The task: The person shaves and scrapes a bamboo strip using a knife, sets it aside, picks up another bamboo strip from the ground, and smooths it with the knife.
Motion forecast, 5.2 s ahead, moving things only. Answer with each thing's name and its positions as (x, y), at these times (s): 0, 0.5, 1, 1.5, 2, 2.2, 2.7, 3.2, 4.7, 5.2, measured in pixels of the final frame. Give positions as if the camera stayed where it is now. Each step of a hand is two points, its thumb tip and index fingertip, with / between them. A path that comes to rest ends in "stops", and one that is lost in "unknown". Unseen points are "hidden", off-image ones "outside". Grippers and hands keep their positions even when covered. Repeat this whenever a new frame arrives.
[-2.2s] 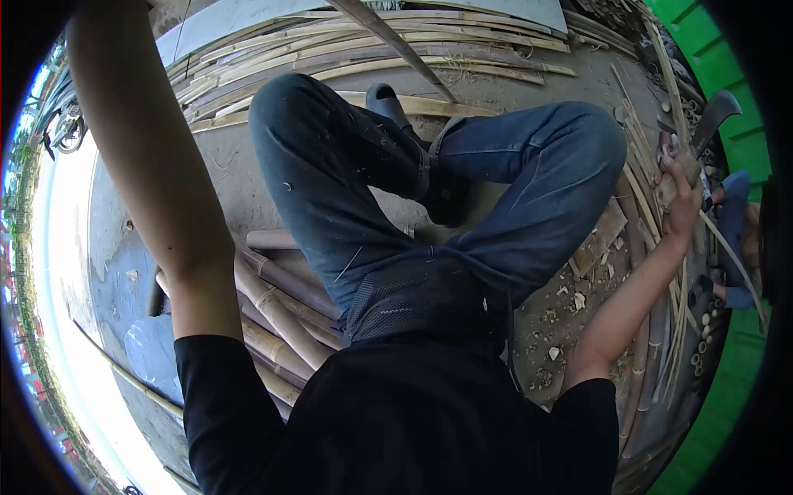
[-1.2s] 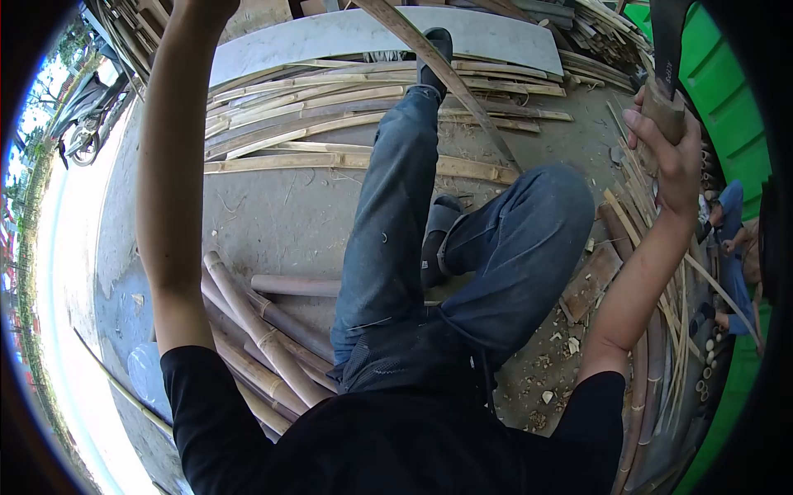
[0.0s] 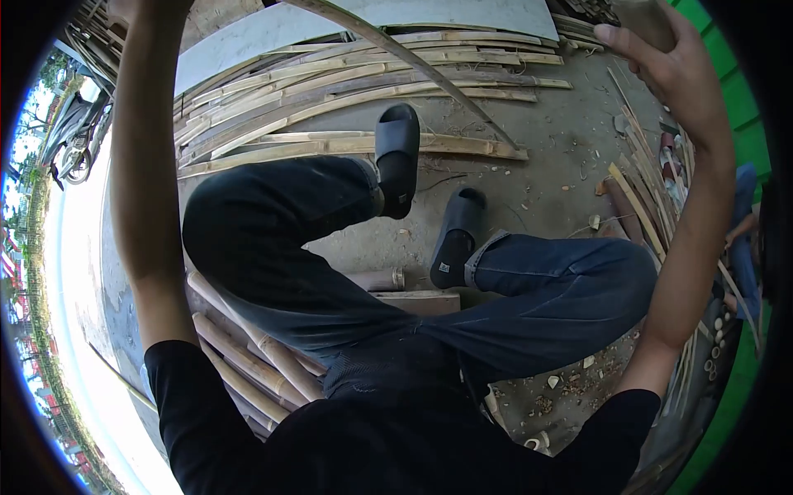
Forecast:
curved knife with wooden handle: (642, 12) (436, 16) (410, 85) (481, 121) (338, 12) (360, 11) outside (621, 29) hidden (337, 23)
long bamboo strip with dark patches: (353, 25) (274, 28) (289, 73) (277, 92) outside outside outside (591, 6) hidden (240, 1)
right hand: (605, 39)/(617, 22) (427, 38)/(448, 29) (411, 105)/(423, 98) (462, 138)/(470, 143) (401, 24)/outside (423, 33)/(406, 2) (573, 40)/outside (620, 72)/(629, 46) unknown

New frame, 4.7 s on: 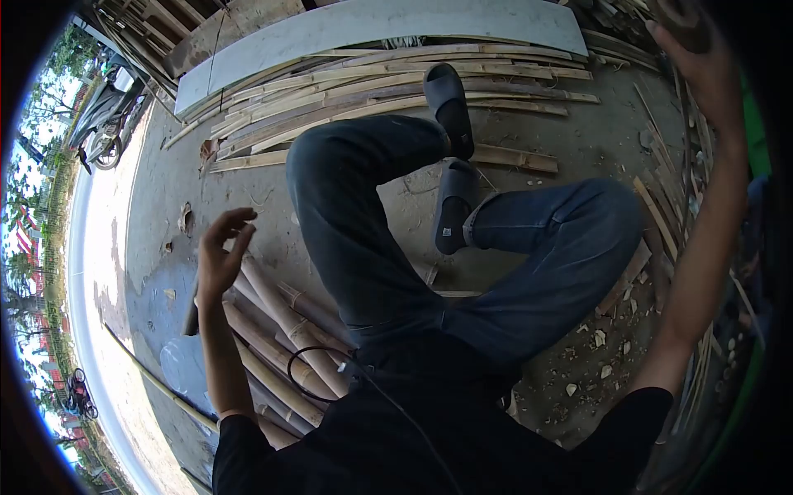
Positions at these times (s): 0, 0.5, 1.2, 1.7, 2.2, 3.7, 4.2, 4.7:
curved knife with wooden handle: (679, 15) (402, 33) (406, 73) (407, 107) (506, 95) (460, 103) (478, 86) (527, 104)
long bamboo strip with dark patches: hidden (323, 3) (334, 84) (356, 99) (339, 71) (342, 81) (354, 81) (371, 84)
left hand: (251, 229)/(250, 213) outside (182, 31)/(192, 56) (189, 39)/(199, 63) (186, 35)/(203, 33) (199, 53)/(214, 73) (201, 42)/(215, 64) (197, 36)/(205, 68)
right hand: (652, 23)/outside (429, 52)/(435, 24) (423, 94)/(447, 92) (417, 125)/(440, 124) (487, 103)/(498, 111) (471, 125)/(483, 113) (478, 109)/(495, 103) (524, 121)/(541, 119)

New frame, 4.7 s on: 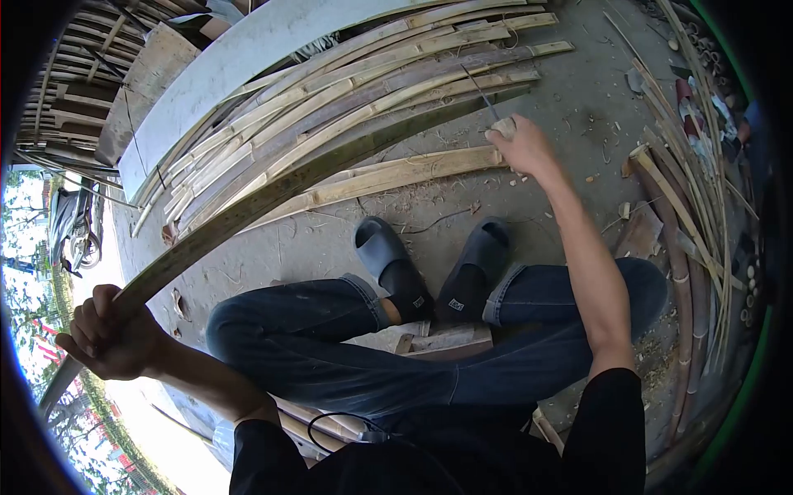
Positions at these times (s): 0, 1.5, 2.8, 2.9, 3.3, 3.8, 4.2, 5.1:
curved knife with wooden handle: (491, 109) (535, 116) (463, 158) (473, 151) (504, 136) (519, 109) (467, 146) (440, 155)
long bamboo strip with dark patches: (260, 200) (287, 186) (287, 225) (286, 233) (299, 226) (298, 214) (309, 195) (286, 217)
left hand: (63, 329)/(93, 350) (91, 267)/(106, 291) (86, 355)/(103, 376) (89, 369)/(107, 389) (87, 374)/(103, 392) (84, 341)/(100, 366) (80, 323)/(93, 349) (100, 304)/(107, 326)
right hand: (492, 140)/(514, 122) (535, 135)/(545, 132) (450, 189)/(462, 167) (460, 179)/(476, 156) (495, 157)/(508, 144) (515, 137)/(536, 124) (469, 184)/(485, 160) (462, 181)/(468, 170)

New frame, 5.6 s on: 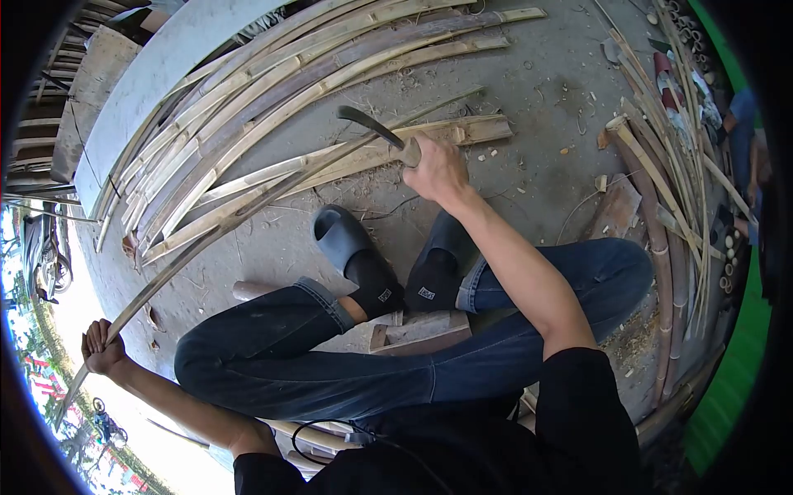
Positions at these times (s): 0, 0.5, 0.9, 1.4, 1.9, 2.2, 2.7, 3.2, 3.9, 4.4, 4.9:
curved knife with wooden handle: (390, 137) (473, 108) (473, 110) (413, 110) (441, 112) (316, 151) (420, 153) (443, 97) (331, 149) (410, 106) (291, 155)
long bamboo strip with dark patches: (248, 209) (259, 206) (257, 206) (242, 214) (232, 227) (219, 232) (212, 209) (217, 210) (211, 193) (216, 208) (206, 195)
left hand: (82, 333)/(91, 352) (93, 328)/(99, 344) (109, 328)/(115, 329) (108, 327)/(117, 324) (107, 335)/(115, 336) (96, 335)/(106, 332) (79, 347)/(77, 327) (78, 340)/(90, 336) (86, 334)/(90, 334) (89, 353)/(88, 350) (86, 343)/(92, 344)
right hand: (416, 164)/(422, 143) (477, 137)/(486, 132) (476, 136)/(483, 135) (421, 142)/(431, 140) (448, 133)/(458, 133) (339, 177)/(352, 169) (431, 184)/(441, 168) (431, 138)/(438, 127) (357, 177)/(362, 153) (418, 143)/(431, 123) (321, 180)/(324, 149)

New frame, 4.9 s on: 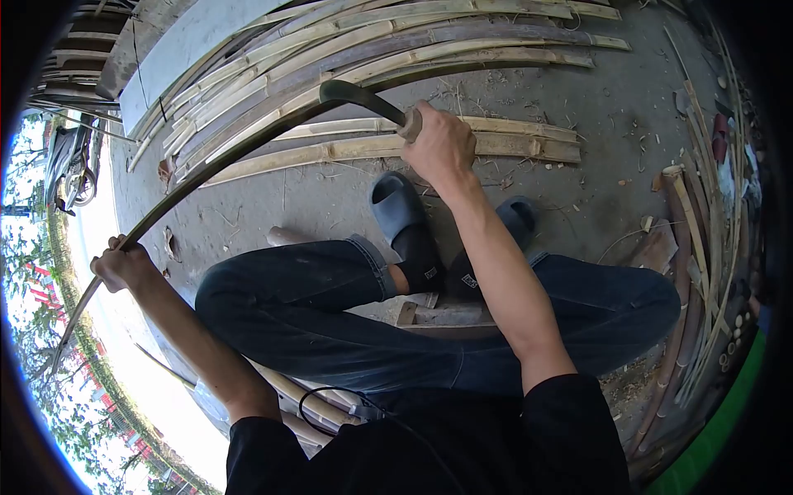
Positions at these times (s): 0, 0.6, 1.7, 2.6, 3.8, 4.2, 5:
curved knife with wooden handle: (384, 109) (471, 79) (469, 88) (571, 110) (501, 99) (564, 118) (566, 102)
long bamboo strip with dark patches: (273, 130) (266, 158) (307, 128) (306, 137) (312, 138) (319, 134) (317, 126)
left hand: (100, 255)/(105, 257) (82, 293)/(100, 293) (92, 265)/(105, 265) (89, 262)/(99, 259) (90, 262)/(105, 272) (90, 261)/(104, 271) (85, 279)/(87, 249)
right hand: (409, 142)/(419, 112) (474, 124)/(488, 107) (485, 122)/(497, 106) (553, 128)/(557, 130) (499, 131)/(515, 121) (549, 133)/(560, 131) (564, 124)/(571, 125)

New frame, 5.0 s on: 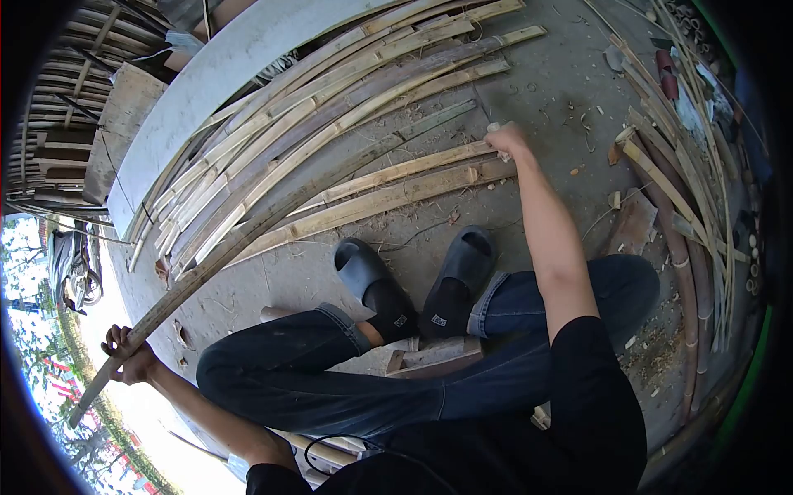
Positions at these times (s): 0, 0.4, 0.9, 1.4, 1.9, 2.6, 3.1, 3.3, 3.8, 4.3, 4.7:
curved knife with wooden handle: (487, 118) (456, 134) (218, 324) (231, 281) (294, 264) (312, 269) (363, 231) (453, 173) (358, 269) (480, 174) (487, 157)
long bamboo strip with dark patches: (266, 218) (226, 247) (200, 282) (170, 295) (186, 296) (236, 282) (281, 271) (291, 274) (284, 276) (303, 290) (314, 272)
left hand: (109, 368)/(107, 344) (107, 390)/(93, 345) (100, 407)/(111, 384) (103, 388)/(99, 355) (201, 286)/(206, 255) (183, 299)/(216, 287) (242, 278)/(268, 264) (244, 285)/(268, 271) (240, 286)/(267, 271) (265, 298)/(283, 285) (264, 294)/(279, 283)
right hand: (491, 140)/(500, 137) (454, 163)/(466, 161) (243, 351)/(262, 314) (249, 315)/(274, 271) (292, 305)/(334, 250) (315, 309)/(348, 274) (379, 251)/(407, 228) (441, 202)/(470, 190) (372, 283)/(398, 260) (470, 209)/(502, 192) (477, 188)/(506, 175)

